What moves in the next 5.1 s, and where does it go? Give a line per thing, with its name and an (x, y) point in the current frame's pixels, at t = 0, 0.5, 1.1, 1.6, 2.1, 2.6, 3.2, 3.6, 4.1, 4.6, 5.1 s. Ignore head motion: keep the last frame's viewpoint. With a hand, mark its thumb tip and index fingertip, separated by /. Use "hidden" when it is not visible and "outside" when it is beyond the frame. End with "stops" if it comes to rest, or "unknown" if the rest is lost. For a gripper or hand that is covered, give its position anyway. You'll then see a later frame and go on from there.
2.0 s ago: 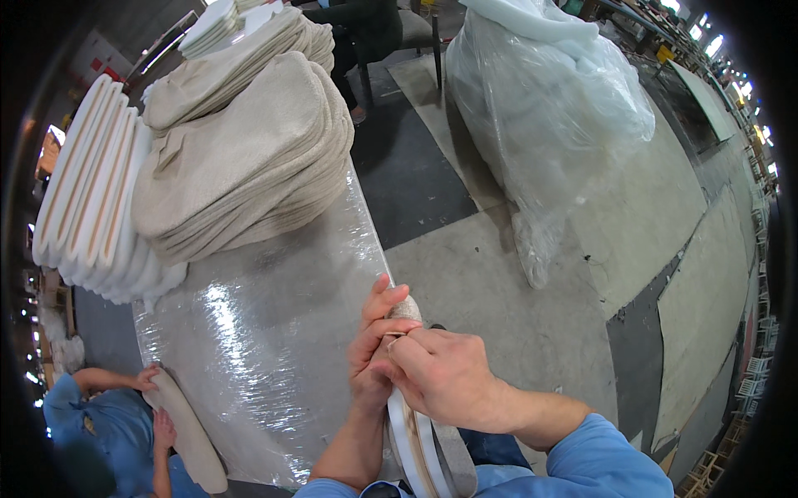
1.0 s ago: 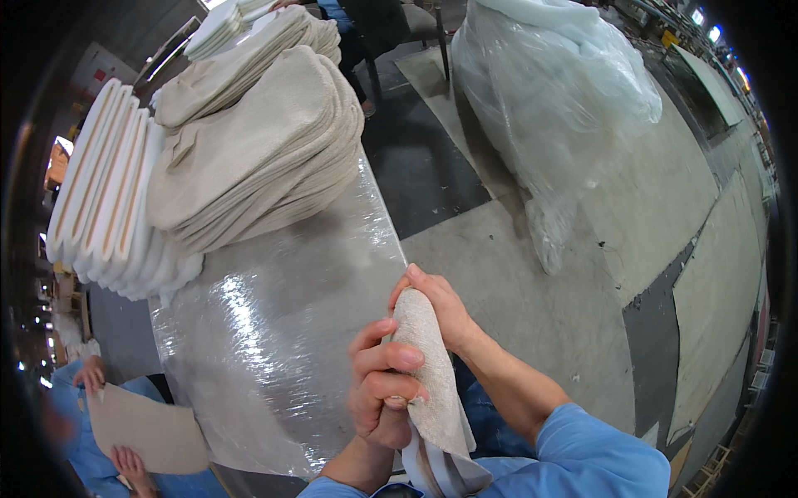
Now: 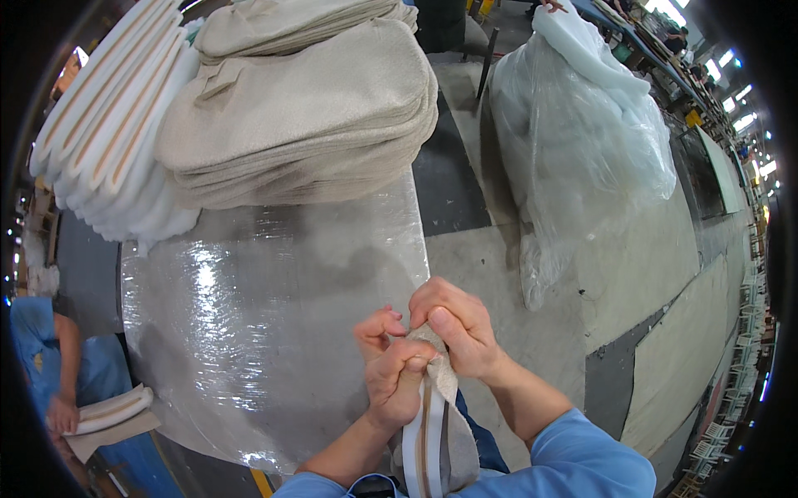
foam-padded panel in beige fabric cover: (433, 411) (450, 408) (451, 405) (468, 392) (460, 399) (461, 397) (459, 393) (458, 397) (449, 399) (429, 424) (477, 388)
left hand: (428, 357)/(433, 358) (441, 336)/(448, 337) (435, 323)/(442, 296) (451, 315)/(453, 318) (445, 328)/(447, 327) (450, 337)/(460, 333) (453, 343)/(459, 343) (426, 339)/(428, 324) (426, 376)/(431, 367) (417, 392)/(405, 368) (421, 438)/(417, 417)
right hand: (430, 314)/(419, 321) (414, 299)/(427, 310) (457, 338)/(471, 317) (457, 336)/(474, 331) (444, 361)/(458, 353) (447, 373)/(464, 365) (445, 307)/(434, 301) (440, 305)/(439, 296) (435, 307)/(433, 296) (400, 350)/(393, 320) (529, 286)/(517, 281)

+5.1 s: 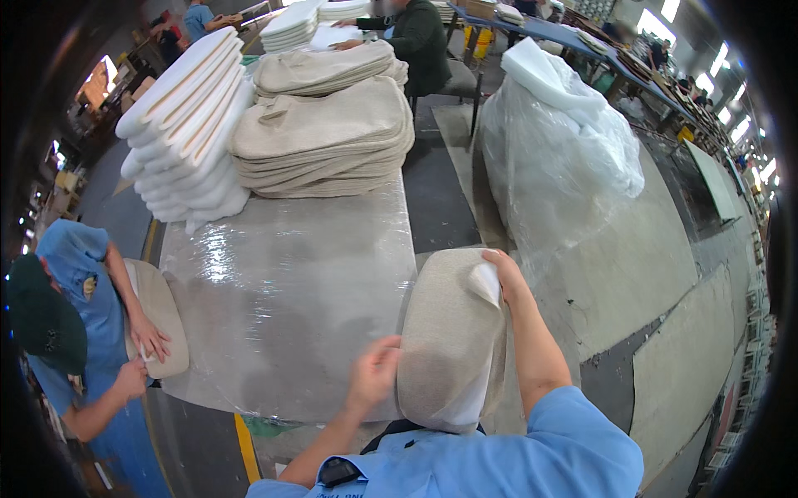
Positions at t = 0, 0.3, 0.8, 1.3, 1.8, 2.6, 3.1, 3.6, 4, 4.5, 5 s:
foam-padded panel in beige fabric cover: (451, 339) (454, 337) (423, 350) (424, 354) (450, 339) (414, 390) (428, 395) (422, 396) (413, 360) (420, 363) (414, 354)
left hand: (398, 357)/(396, 343) (389, 383)/(392, 370) (398, 418)/(381, 375) (415, 364)/(416, 352) (424, 364)/(426, 357) (412, 355)/(418, 342) (435, 344)/(440, 333) (429, 345)/(433, 335) (423, 304)/(423, 291) (398, 369)/(404, 354) (360, 388)/(373, 386)
right hand: (483, 248)/(478, 250) (517, 261)/(498, 259) (468, 292)/(448, 295) (456, 327)/(444, 325) (430, 317)/(421, 321) (459, 351)/(437, 352) (458, 342)/(437, 350) (452, 339)/(434, 348) (451, 300)/(432, 305) (428, 333)/(419, 336) (455, 325)/(463, 299)

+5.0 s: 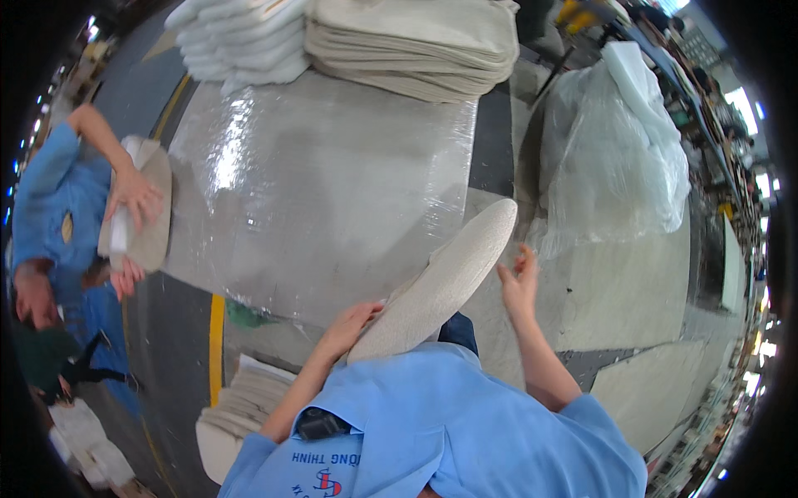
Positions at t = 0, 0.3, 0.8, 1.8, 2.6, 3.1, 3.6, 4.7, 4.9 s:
foam-padded panel in beige fabric cover: (439, 284) (427, 287) (411, 210) (410, 303) (420, 306) (434, 310) (438, 323) (422, 300) (416, 313)
left hand: (373, 302)/(383, 303) (350, 329)/(363, 325) (351, 162)/(355, 154) (454, 248)/(442, 254) (461, 248)/(450, 257) (479, 253)/(461, 260) (478, 263)/(460, 271) (399, 349)/(384, 317) (378, 363)/(365, 334)
right hand: (488, 269)/(505, 247) (445, 312)/(420, 280) (424, 268)/(461, 229) (458, 288)/(443, 285) (465, 282)/(453, 276) (461, 280)/(452, 266) (453, 276)/(441, 268) (443, 331)/(439, 300) (480, 324)/(472, 294)

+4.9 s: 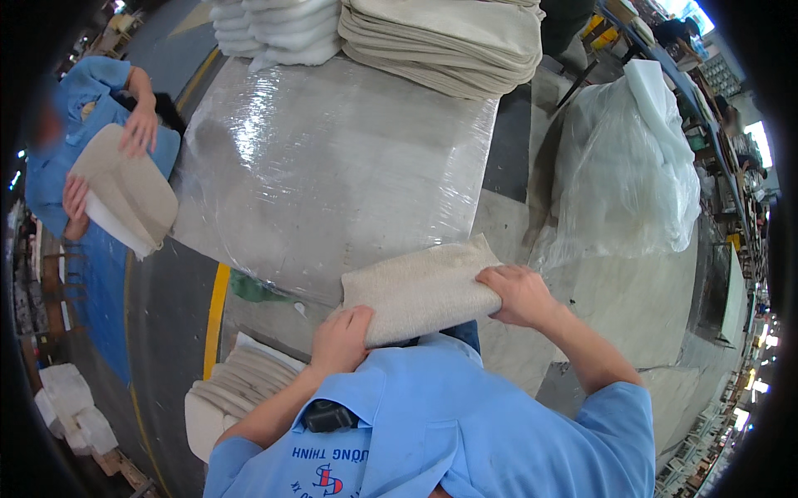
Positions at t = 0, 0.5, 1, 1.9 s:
foam-padded panel in beige fabric cover: (421, 294) (432, 294) (434, 310) (408, 227)
left hand: (379, 340)/(369, 310) (349, 320)/(340, 312) (364, 314)/(342, 316) (323, 250)/(312, 230)
right hand: (483, 311)/(478, 280) (497, 274)/(498, 286) (467, 277)/(475, 293) (510, 177)/(509, 169)

